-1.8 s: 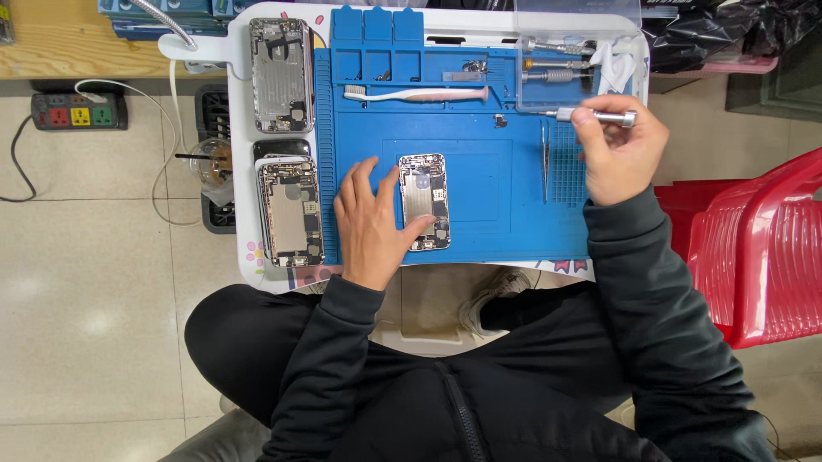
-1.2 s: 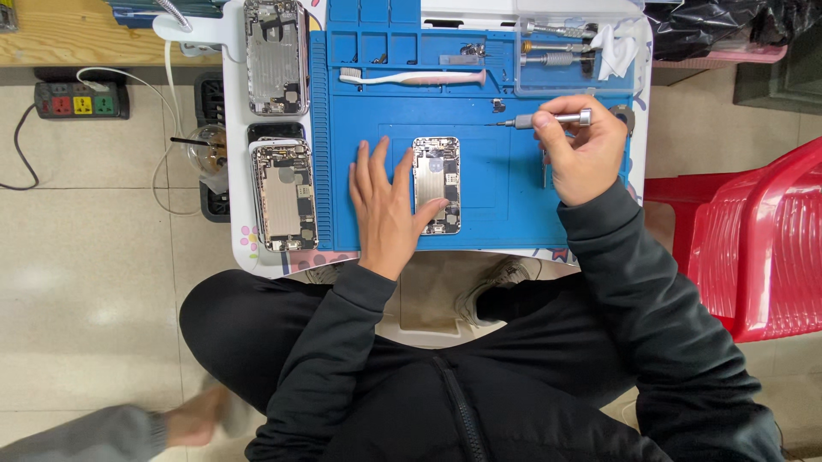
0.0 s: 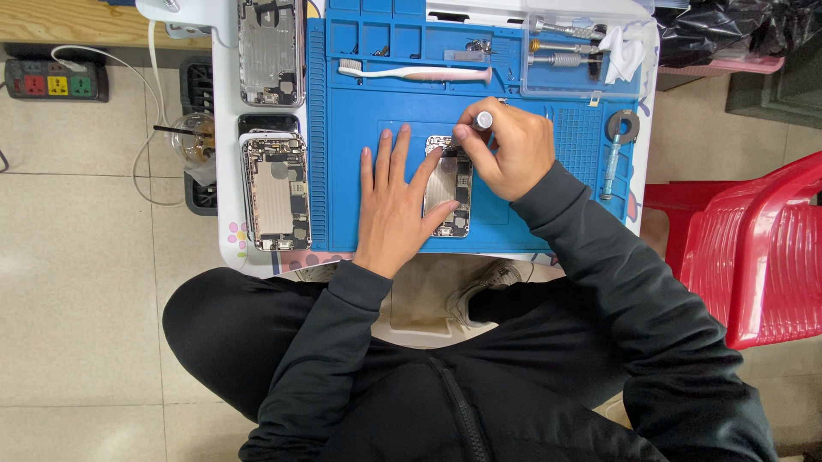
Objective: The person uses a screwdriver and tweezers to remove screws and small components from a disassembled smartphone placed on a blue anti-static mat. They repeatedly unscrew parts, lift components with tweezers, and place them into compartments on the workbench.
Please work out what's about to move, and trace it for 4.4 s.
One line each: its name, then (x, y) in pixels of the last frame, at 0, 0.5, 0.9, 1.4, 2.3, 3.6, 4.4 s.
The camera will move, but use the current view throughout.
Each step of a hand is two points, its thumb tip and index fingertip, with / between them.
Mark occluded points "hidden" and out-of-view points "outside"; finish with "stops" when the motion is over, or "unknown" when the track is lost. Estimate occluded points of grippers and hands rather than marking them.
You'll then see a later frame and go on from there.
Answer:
silver precision screwdriver: (474, 128) (471, 129) (471, 131) (471, 132) (469, 132) (459, 136) (458, 138)
right hand: (459, 121)/(464, 126) (457, 125)/(461, 125) (456, 126)/(460, 127) (457, 125)/(460, 127) (455, 128)/(458, 128) (450, 125)/(457, 130) (452, 140)/(445, 130)

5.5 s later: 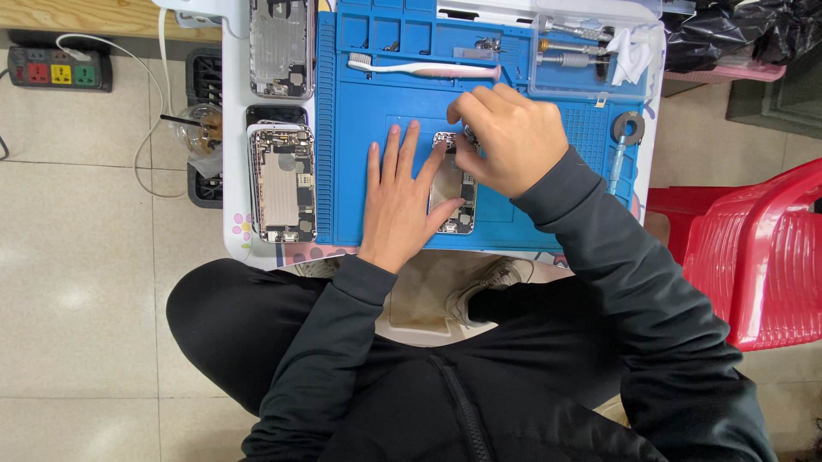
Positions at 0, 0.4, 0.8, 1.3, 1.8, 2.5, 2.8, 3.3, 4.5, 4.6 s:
right hand: (455, 131)/(461, 125) (454, 137)/(459, 120) (455, 139)/(461, 123) (461, 130)/(463, 121) (464, 139)/(460, 123) (465, 136)/(464, 120) (465, 134)/(464, 120) (465, 133)/(460, 125) (471, 133)/(469, 122) (472, 131)/(470, 121)

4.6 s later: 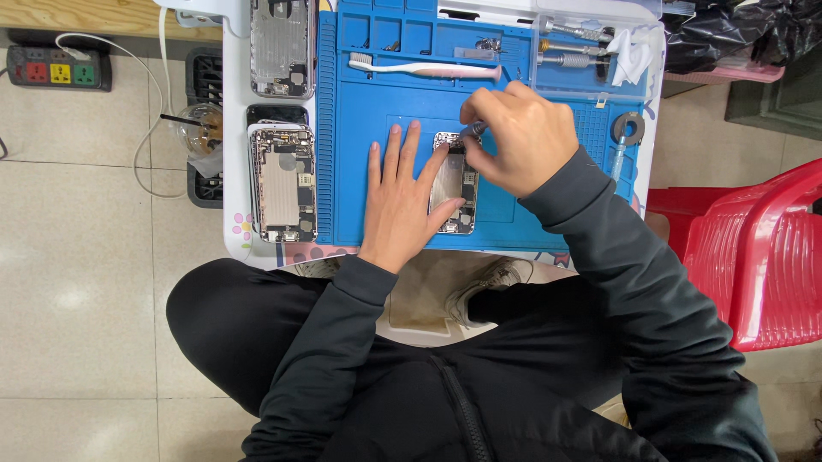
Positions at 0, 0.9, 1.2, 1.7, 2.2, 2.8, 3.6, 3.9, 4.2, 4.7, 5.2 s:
silver precision screwdriver: (475, 130) (476, 116) (467, 120) (466, 119) (469, 119) (567, 86) (596, 69) (576, 79) (567, 84) stops
left hand: (464, 199)/(445, 142) (458, 181)/(427, 139) (458, 180)/(422, 140) (457, 175)/(422, 135) (465, 166)/(425, 125) (465, 157)/(422, 119) (470, 160)/(428, 118) (470, 163)/(428, 118) (470, 164)/(420, 117) (470, 166)/(424, 122) (470, 171)/(425, 126)
right hand: (473, 132)/(470, 121) (474, 109)/(483, 111) (465, 109)/(473, 109) (467, 108)/(473, 110) (467, 108)/(472, 111) (560, 73)/(566, 78) (594, 62)/(606, 66) (563, 74)/(565, 59) (563, 71)/(561, 68) (564, 142)/(567, 124) (564, 141)/(558, 143)

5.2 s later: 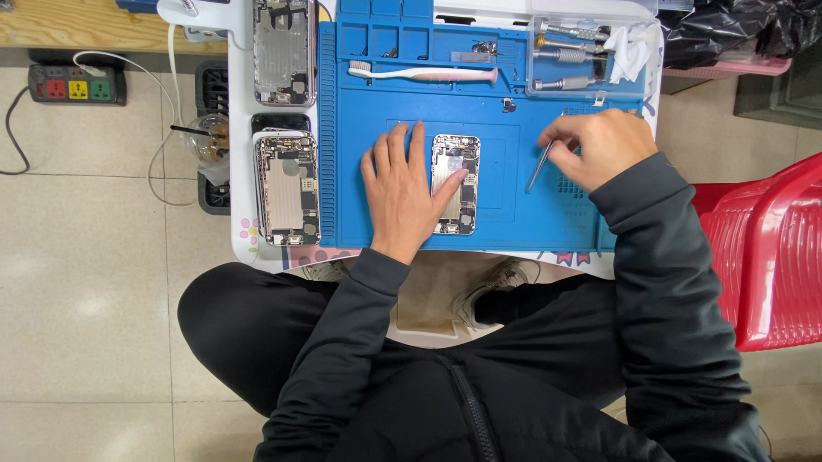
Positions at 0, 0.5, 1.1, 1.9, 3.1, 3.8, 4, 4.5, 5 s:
metal tweezers: (545, 154) (532, 115) (462, 113) (461, 112) (460, 114) (437, 127) (437, 127) (439, 125) (442, 123)
left hand: (466, 173)/(420, 130) (464, 194)/(423, 151) stops
right hand: (558, 141)/(553, 143) (521, 114)/(527, 116) (447, 112)/(446, 120) (445, 111)/(443, 124) (444, 115)/(440, 121) (430, 122)/(425, 121) (429, 124)/(425, 121) (432, 123)/(428, 116) (434, 119)/(429, 115)

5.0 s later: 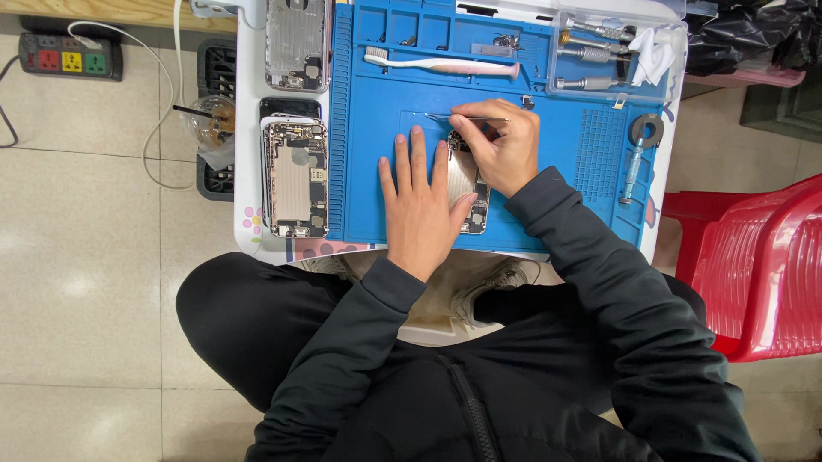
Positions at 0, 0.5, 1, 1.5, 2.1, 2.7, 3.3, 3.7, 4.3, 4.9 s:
metal tweezers: (470, 118) (468, 119) (472, 117) (520, 119) (501, 136) (500, 134) (501, 135) (473, 110) (453, 120) (458, 112)
small silver metal bracket: hidden hidden hidden (469, 137) (469, 137) (469, 137) (469, 137) (432, 110) (419, 111) (420, 112)
right hand: (455, 113)/(450, 108) (451, 116)/(449, 111) (455, 115)/(453, 110) (498, 113)/(492, 116) (481, 133)/(486, 134) (481, 132)/(486, 133) (483, 130)/(484, 133) (464, 105)/(457, 100) (441, 114)/(434, 108) (444, 111)/(439, 104)

